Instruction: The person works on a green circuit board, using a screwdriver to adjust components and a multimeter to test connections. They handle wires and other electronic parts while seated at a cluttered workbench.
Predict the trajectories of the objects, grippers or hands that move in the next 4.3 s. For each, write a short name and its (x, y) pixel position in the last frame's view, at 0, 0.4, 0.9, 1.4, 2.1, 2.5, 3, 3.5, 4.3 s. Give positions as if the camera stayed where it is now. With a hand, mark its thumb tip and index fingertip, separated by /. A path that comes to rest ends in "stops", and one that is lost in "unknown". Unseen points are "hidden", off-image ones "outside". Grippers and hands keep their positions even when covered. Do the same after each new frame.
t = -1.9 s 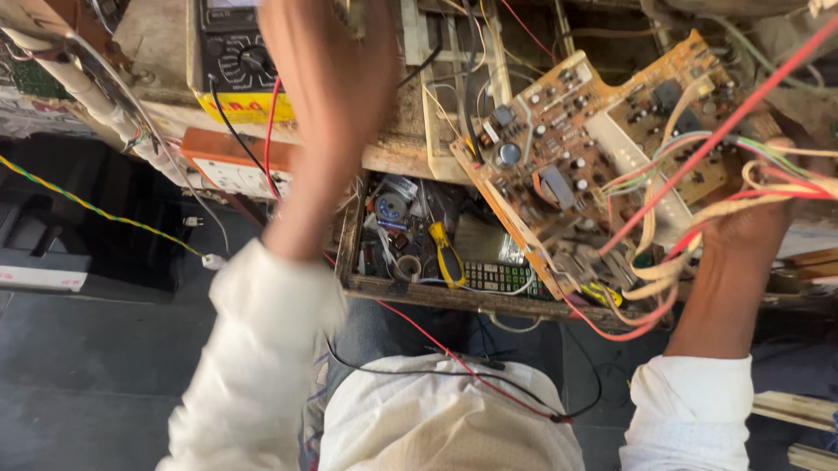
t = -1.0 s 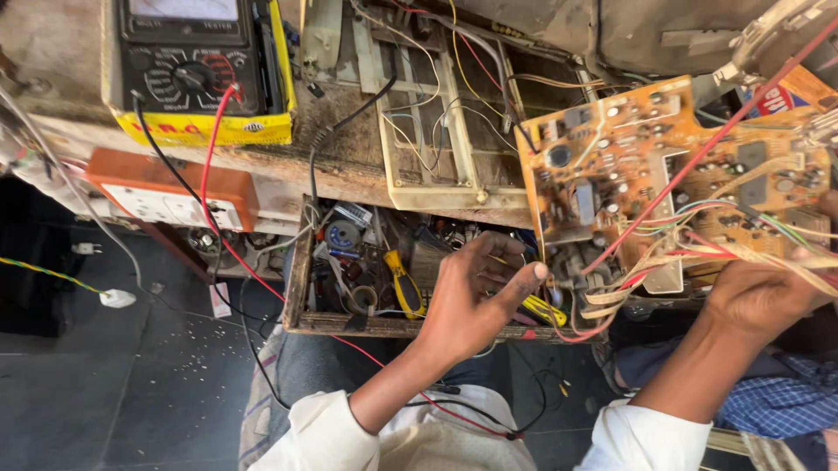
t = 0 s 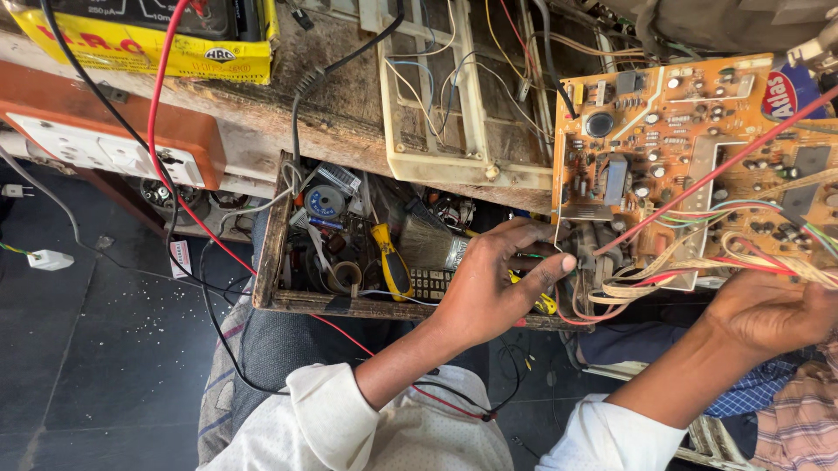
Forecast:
green and orange circuit board: (694, 177) (702, 175) (701, 172) (703, 173) (702, 169) (693, 168) (692, 170) (690, 167) (636, 176)
left hand: (570, 265)/(563, 238) (571, 266)/(563, 237) (571, 265)/(565, 233) (572, 267)/(566, 239) (584, 271)/(571, 241) (582, 272)/(574, 245) (582, 272)/(573, 243) (584, 273)/(569, 249) (589, 300)/(573, 274)
right hand: (810, 289)/outside (802, 282)/outside (802, 279)/outside (804, 270)/outside (800, 261)/outside (796, 255)/(837, 212) (797, 254)/(833, 215) (797, 252)/(820, 223) (760, 219)/(744, 201)

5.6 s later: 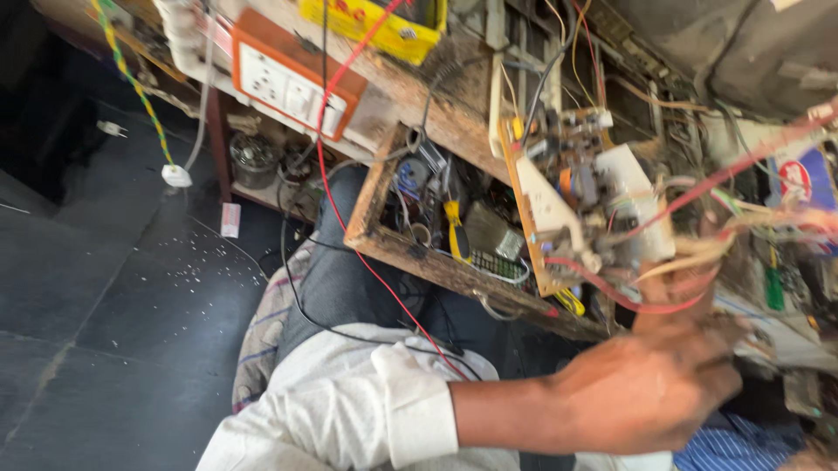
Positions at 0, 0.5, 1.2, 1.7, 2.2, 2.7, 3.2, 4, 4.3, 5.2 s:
green and orange circuit board: (596, 203) (595, 204) (666, 171) (613, 187) (605, 204) (607, 207) (632, 187) (611, 179) (608, 171) (625, 192)
left hand: (695, 411)/(722, 385) (521, 257)/(551, 201) (603, 123)/(643, 48) (620, 78)/(588, 98) (625, 104)/(588, 120) (625, 109)/(587, 123) (598, 162)/(624, 112) (572, 221)/(606, 182) (580, 237)/(610, 204) unknown
right hand: (708, 205)/(696, 189) (708, 224)/(695, 211) (793, 257)/(716, 255) (717, 285)/(640, 296) (705, 293)/(635, 299) (706, 294)/(636, 300) (736, 255)/(669, 263) (720, 171)/(706, 167) (677, 148)/(675, 138) (512, 286)/(515, 274)

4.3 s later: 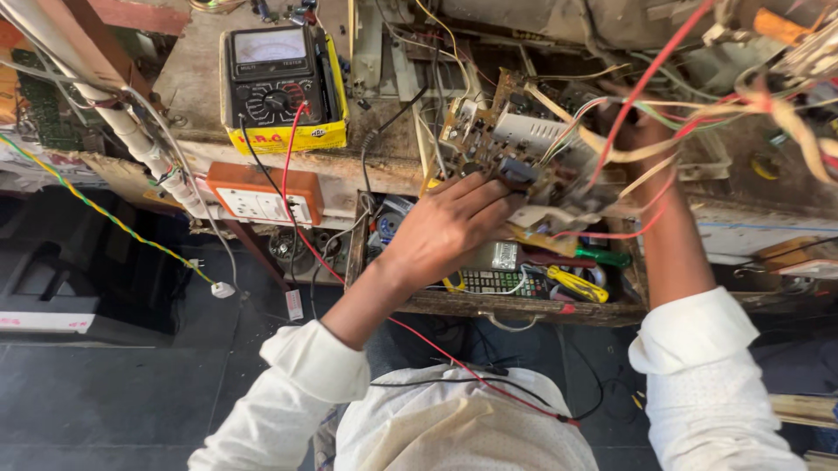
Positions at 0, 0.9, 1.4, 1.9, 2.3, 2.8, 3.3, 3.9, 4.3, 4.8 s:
green and orange circuit board: (530, 157) (539, 175) (546, 188) (545, 178) (556, 175) (565, 183) (568, 180) (562, 181) (566, 183) (566, 188)
green-handled screwdriver with yellow shaft: (587, 253) (587, 253) (587, 253) (568, 275) (652, 312) (544, 399) (531, 361) (533, 353) (534, 350) (520, 341)
right hand: (603, 102)/(602, 92) (484, 296)/(484, 282) (589, 307)/(587, 296) (601, 296)/(592, 267) (668, 353)/(663, 326) (558, 445)/(522, 431) (544, 394)/(505, 386) (546, 387)/(506, 380) (545, 386)/(506, 378) (528, 377)/(491, 370)

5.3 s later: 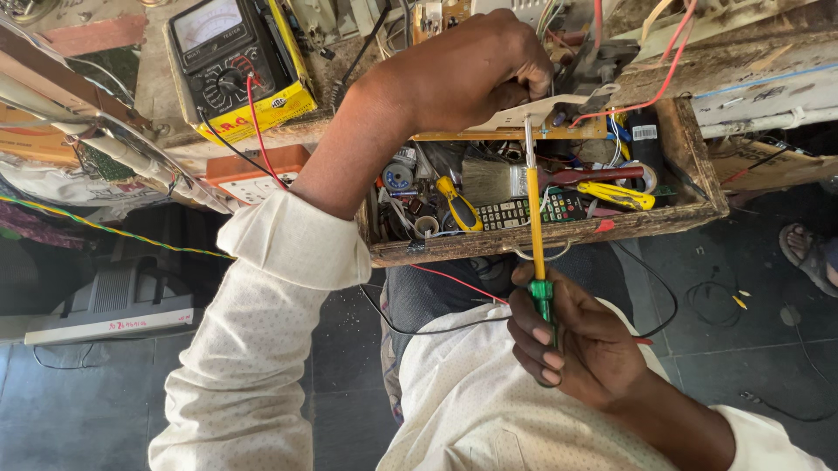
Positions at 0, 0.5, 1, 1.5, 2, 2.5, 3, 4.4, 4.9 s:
green and orange circuit board: (543, 52) (548, 50) (544, 54) (542, 50) (542, 37) (539, 32) (542, 31) (538, 21) (533, 29)
left hand: (523, 93)/(515, 90) (525, 95)/(524, 93) (517, 99)/(531, 100) (525, 95)/(534, 91) (524, 97)/(519, 93) (516, 94)/(514, 86) (523, 90)/(517, 87) (526, 97)/(555, 79) (528, 115)/(555, 94)
right hand: (564, 288)/(517, 282) (557, 284)/(519, 284) (550, 290)/(508, 277) (542, 257)/(529, 254) (532, 238)/(518, 236) (536, 226)/(518, 227) (537, 222)/(515, 218) (527, 118)/(538, 101) (526, 129)/(540, 141)

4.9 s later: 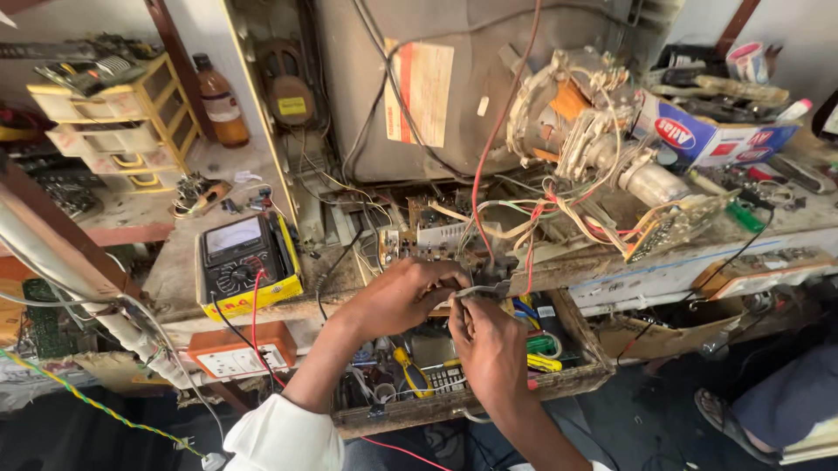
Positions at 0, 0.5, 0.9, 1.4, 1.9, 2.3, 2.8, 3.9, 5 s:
left hand: (451, 294)/(464, 283) (447, 296)/(461, 284) (444, 290)/(462, 275) (446, 288)/(458, 276) (446, 290)/(457, 278) (446, 290)/(457, 276) (445, 292)/(456, 279) (498, 363)/(508, 342) (439, 321)/(456, 281)
right hand: (452, 303)/(462, 310) (449, 303)/(458, 305) (451, 301)/(458, 296) (447, 299)/(454, 292) (448, 300)/(456, 294) (451, 299)/(458, 294) (459, 309)/(467, 303) (522, 342)/(525, 334) (572, 228)/(585, 225)

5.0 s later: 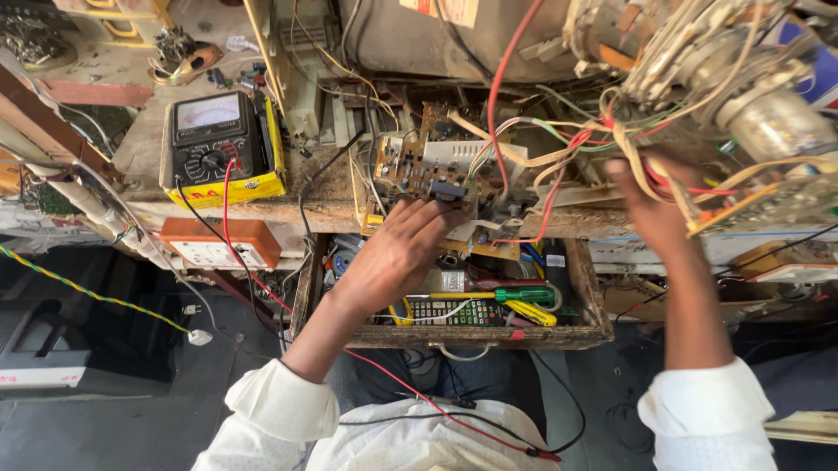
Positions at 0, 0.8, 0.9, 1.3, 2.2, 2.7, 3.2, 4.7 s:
green and orange circuit board: (452, 177) (440, 246) (432, 257) (446, 267) (466, 277) (476, 269) (462, 255) (504, 251)
left hand: (433, 255)/(463, 213) (293, 247)/(337, 150) (305, 234)/(361, 151) (399, 221)/(427, 185) (448, 203)/(459, 189) (459, 199)/(468, 182) (315, 163)/(318, 148) (471, 169)/(521, 155)
right hand: (619, 175)/(635, 173) (593, 265)/(597, 263) (592, 308)/(588, 304) (554, 320)/(542, 300) (418, 337)/(425, 313) (449, 321)/(436, 313) (438, 321)/(431, 310) (457, 310)/(448, 296)

